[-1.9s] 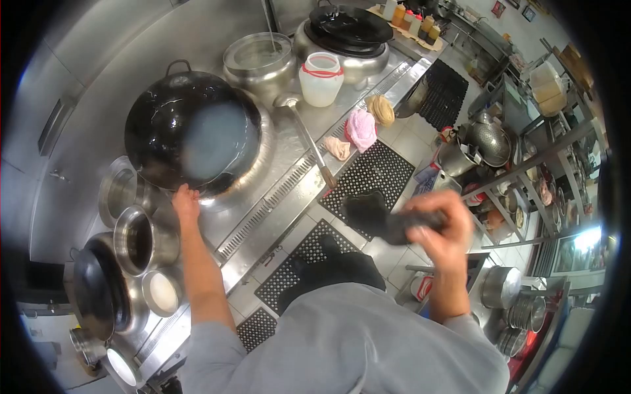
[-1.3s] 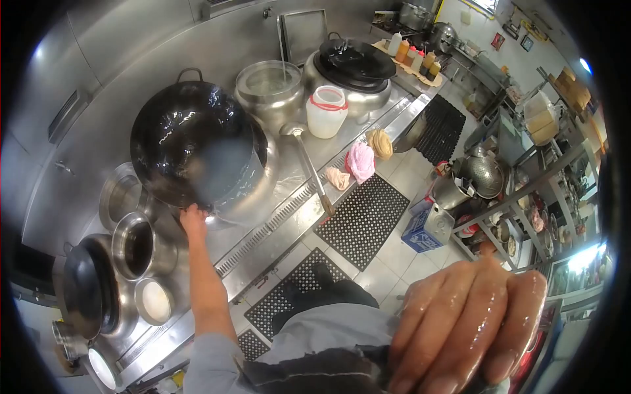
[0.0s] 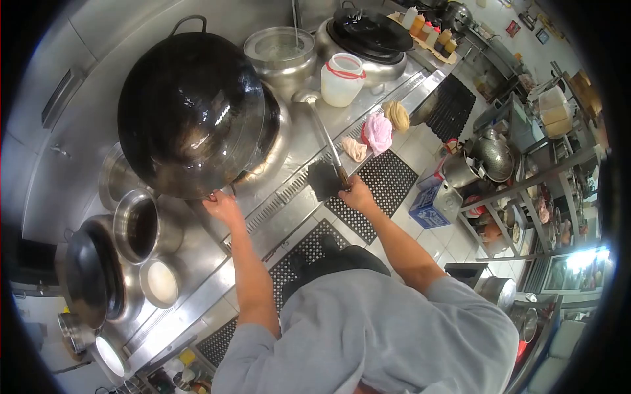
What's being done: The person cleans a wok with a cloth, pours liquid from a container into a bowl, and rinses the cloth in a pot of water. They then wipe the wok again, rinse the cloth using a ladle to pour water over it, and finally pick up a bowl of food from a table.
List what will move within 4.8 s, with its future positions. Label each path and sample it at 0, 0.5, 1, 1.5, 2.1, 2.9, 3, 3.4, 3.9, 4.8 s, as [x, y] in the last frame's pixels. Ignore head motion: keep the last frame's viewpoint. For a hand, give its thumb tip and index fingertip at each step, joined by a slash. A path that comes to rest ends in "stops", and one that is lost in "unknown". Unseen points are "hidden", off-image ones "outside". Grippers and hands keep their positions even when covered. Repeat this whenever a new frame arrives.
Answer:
large black wok: [191, 116] [202, 119] [207, 130] [214, 126] stops
pink cloth: [378, 133] [378, 133] [375, 117] [303, 56] [222, 86] [223, 109] [226, 111] [229, 108] [225, 109] [228, 114]
pale peach cloth: hidden hidden hidden [277, 60] [212, 101] [214, 109] [214, 109] [215, 112] [211, 110] [208, 81]
long steel ladle: [325, 136] [325, 136] [325, 136] [325, 136] [335, 111] [303, 40] [301, 43] [271, 66] [296, 41] [302, 46]
left hand: [217, 189]/[216, 195] [225, 186]/[226, 189] [222, 175]/[221, 175] [234, 165]/[237, 166] [277, 135]/[273, 134] [229, 116]/[224, 106] [229, 111]/[227, 105] [223, 99]/[222, 95] [207, 106]/[201, 108] [196, 76]/[193, 82]
right hand: [344, 193]/[351, 180] [366, 163]/[379, 145] [366, 131]/[373, 113] [333, 55]/[331, 57] [326, 102]/[330, 95] [299, 34]/[305, 36] [300, 33]/[305, 38] [289, 79]/[284, 82] [302, 42]/[307, 43] [309, 59]/[312, 54]

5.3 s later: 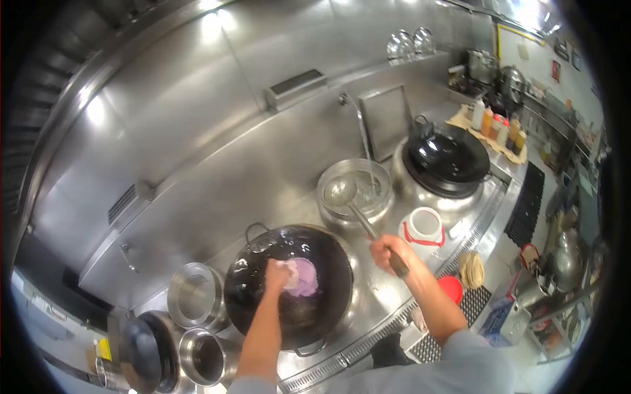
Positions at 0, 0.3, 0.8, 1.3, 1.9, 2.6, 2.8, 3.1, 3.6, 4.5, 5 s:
pale peach cloth: [291, 274] [283, 269] [268, 260] [283, 282] [288, 296] [283, 290] stops
long steel ladle: [367, 227] [340, 268] [377, 208] [375, 236] [390, 203] [456, 201] [458, 215] [465, 211] [416, 178] [448, 200] [393, 191]
white plastic jar with red handle: [423, 232] [423, 232] [423, 232] [423, 232] [423, 232] [420, 229] [419, 228] [404, 239] [390, 241] [390, 231] [393, 231]
left hand: [285, 266]/[280, 262] [298, 267]/[294, 268] [256, 248]/[257, 247] [292, 280]/[293, 275] [320, 262]/[316, 261] [417, 238]/[419, 236] [416, 237]/[420, 236] [384, 223]/[386, 223] [376, 249]/[387, 242] [411, 223]/[404, 224] [413, 233]/[407, 235]
right hand: [376, 242]/[374, 240] [369, 295]/[355, 286] [377, 217]/[376, 220] [378, 253]/[387, 257] [386, 225]/[387, 219] [485, 233]/[470, 227] [483, 259]/[475, 243] [482, 264]/[480, 244] [424, 199]/[418, 188] [465, 227]/[452, 222] [393, 209]/[394, 210]

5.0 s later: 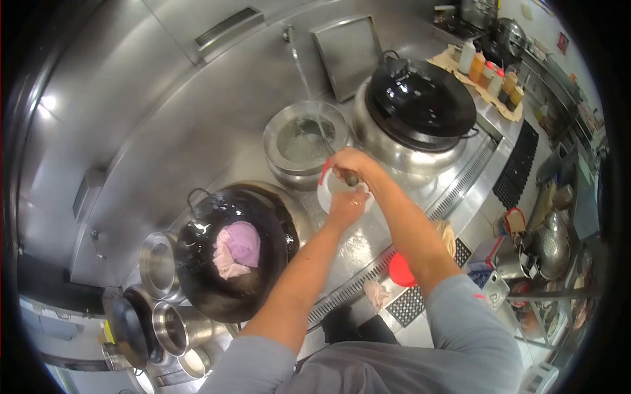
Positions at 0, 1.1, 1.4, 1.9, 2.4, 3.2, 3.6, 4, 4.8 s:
long steel ladle: [330, 151] [333, 151] [348, 163] [397, 201] [436, 215] [426, 204] [335, 154] [359, 180] [436, 225]
white plastic jar with red handle: [343, 191] [339, 185] [336, 185] [337, 191] [360, 223] [334, 161] [337, 205] [338, 194] [341, 210]
left hand: [366, 197]/[359, 199] [358, 195]/[354, 193] [360, 189]/[357, 187] [348, 187]/[341, 184] [321, 206]/[329, 206] [283, 152]/[292, 151] [362, 214]/[355, 216] [366, 190]/[362, 191] [305, 187]/[315, 187]
right hand: [339, 169]/[341, 169] [340, 164]/[336, 165] [362, 172]/[367, 177] [422, 264]/[420, 230] [437, 286]/[445, 257] [431, 268]/[437, 240] [345, 172]/[344, 165] [377, 197]/[372, 198] [452, 277]/[456, 257]

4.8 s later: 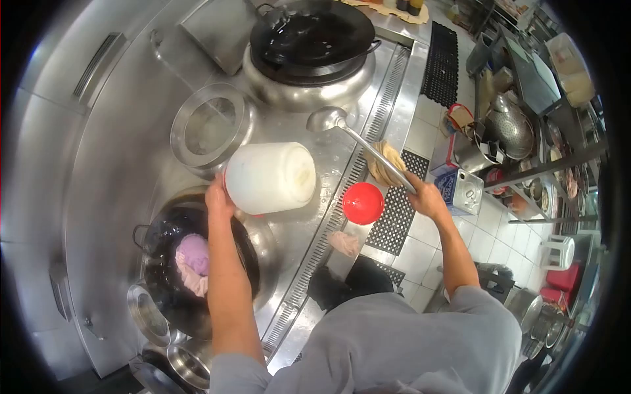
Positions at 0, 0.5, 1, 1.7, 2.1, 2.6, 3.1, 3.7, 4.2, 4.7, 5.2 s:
pale peach cloth: [192, 279] [192, 279] [192, 279] [186, 276] [184, 294] [183, 281] hidden hidden [271, 182] hidden hidden
white plastic jar with red handle: [269, 178] [266, 160] [293, 159] [286, 181] [286, 181] [286, 181] [286, 181] [286, 181] [286, 181] [298, 190] [295, 200]
red round lid: [363, 203] [363, 203] [363, 203] [363, 203] [363, 203] [363, 203] [363, 203] [363, 203] [362, 203] [289, 172] [284, 187]
left hand: [221, 174]/[231, 169] [247, 170]/[254, 159] [231, 174]/[233, 172] [201, 285]/[196, 281] [177, 300]/[188, 287] [178, 284]/[168, 283] [179, 282]/[178, 272] [209, 266]/[209, 260] [239, 156]/[231, 153] [266, 198]/[263, 196] [297, 215]/[298, 208]
right hand: [412, 195]/[406, 173] [407, 188]/[402, 160] [414, 181]/[412, 163] [223, 285]/[210, 277] [187, 307]/[181, 298] [179, 275]/[181, 272] [170, 319]/[175, 315] [214, 321]/[214, 310] [375, 227]/[369, 214] [294, 165]/[289, 142] [291, 209]/[267, 177]

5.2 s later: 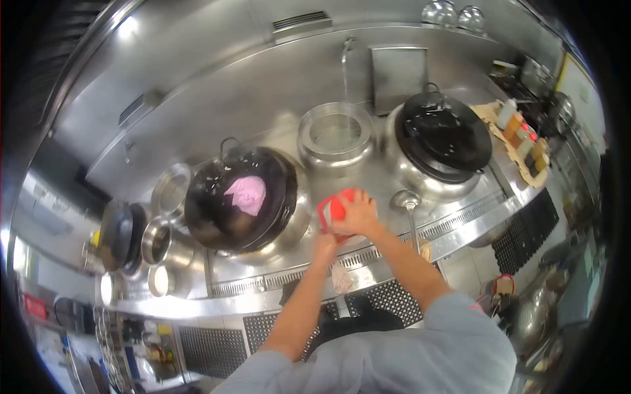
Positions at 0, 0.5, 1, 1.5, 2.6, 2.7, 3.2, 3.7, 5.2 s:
pink cloth: [246, 194] [246, 194] [246, 194] [246, 194] [246, 194] [246, 194] [246, 194] [246, 194] [214, 176]
long steel ladle: [412, 227] [412, 227] [412, 227] [412, 227] [412, 227] [412, 227] [418, 239] [388, 170] [337, 148]
white plastic jar with red handle: [342, 219] [306, 226] [175, 377] outside hidden hidden hidden hidden hidden
red round lid: [344, 206] [308, 223] [181, 375] outside hidden hidden hidden hidden hidden
left hand: [334, 228]/[339, 225] [325, 256]/[309, 236] [205, 383]/[188, 375] outside [263, 391]/[263, 389] [263, 387]/[266, 384] [272, 385]/[276, 387] [268, 330]/[271, 333] [202, 148]/[204, 153]
right hand: [336, 219]/[341, 189] [319, 246]/[283, 210] [201, 383]/[162, 379] outside [264, 371]/[267, 363] [270, 374]/[277, 364] [421, 282]/[432, 274] [393, 205]/[396, 197] [327, 156]/[328, 159]

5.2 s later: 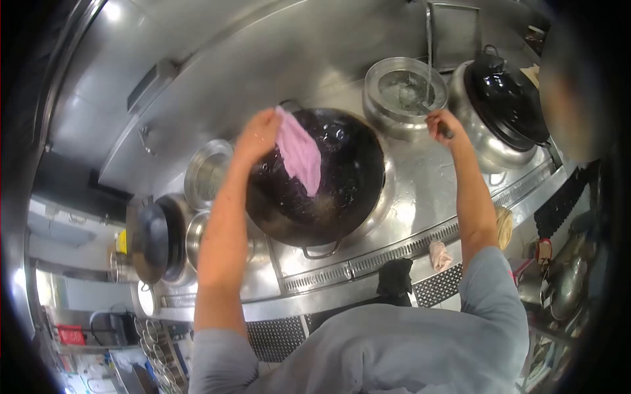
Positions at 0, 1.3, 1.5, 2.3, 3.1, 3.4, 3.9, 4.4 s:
pink cloth: [299, 152] [279, 132] [296, 148] [317, 182] [289, 166] [298, 172] [304, 179] [317, 177]
long steel ladle: [428, 110] [423, 107] [417, 109] [427, 201] [446, 216] stops
left hand: [280, 115]/[279, 121] [257, 71]/[259, 73] [272, 104]/[273, 99] [311, 156]/[308, 151] [237, 167]/[236, 164] [311, 182]/[295, 165] [293, 177]/[282, 163] [315, 194]/[309, 173]
right hand: [424, 120]/[424, 123] [425, 119]/[425, 123] [422, 112]/[422, 116] [434, 246]/[443, 223] [316, 154]/[311, 145] [302, 169]/[290, 157] [328, 178]/[317, 176] [325, 157]/[317, 158]

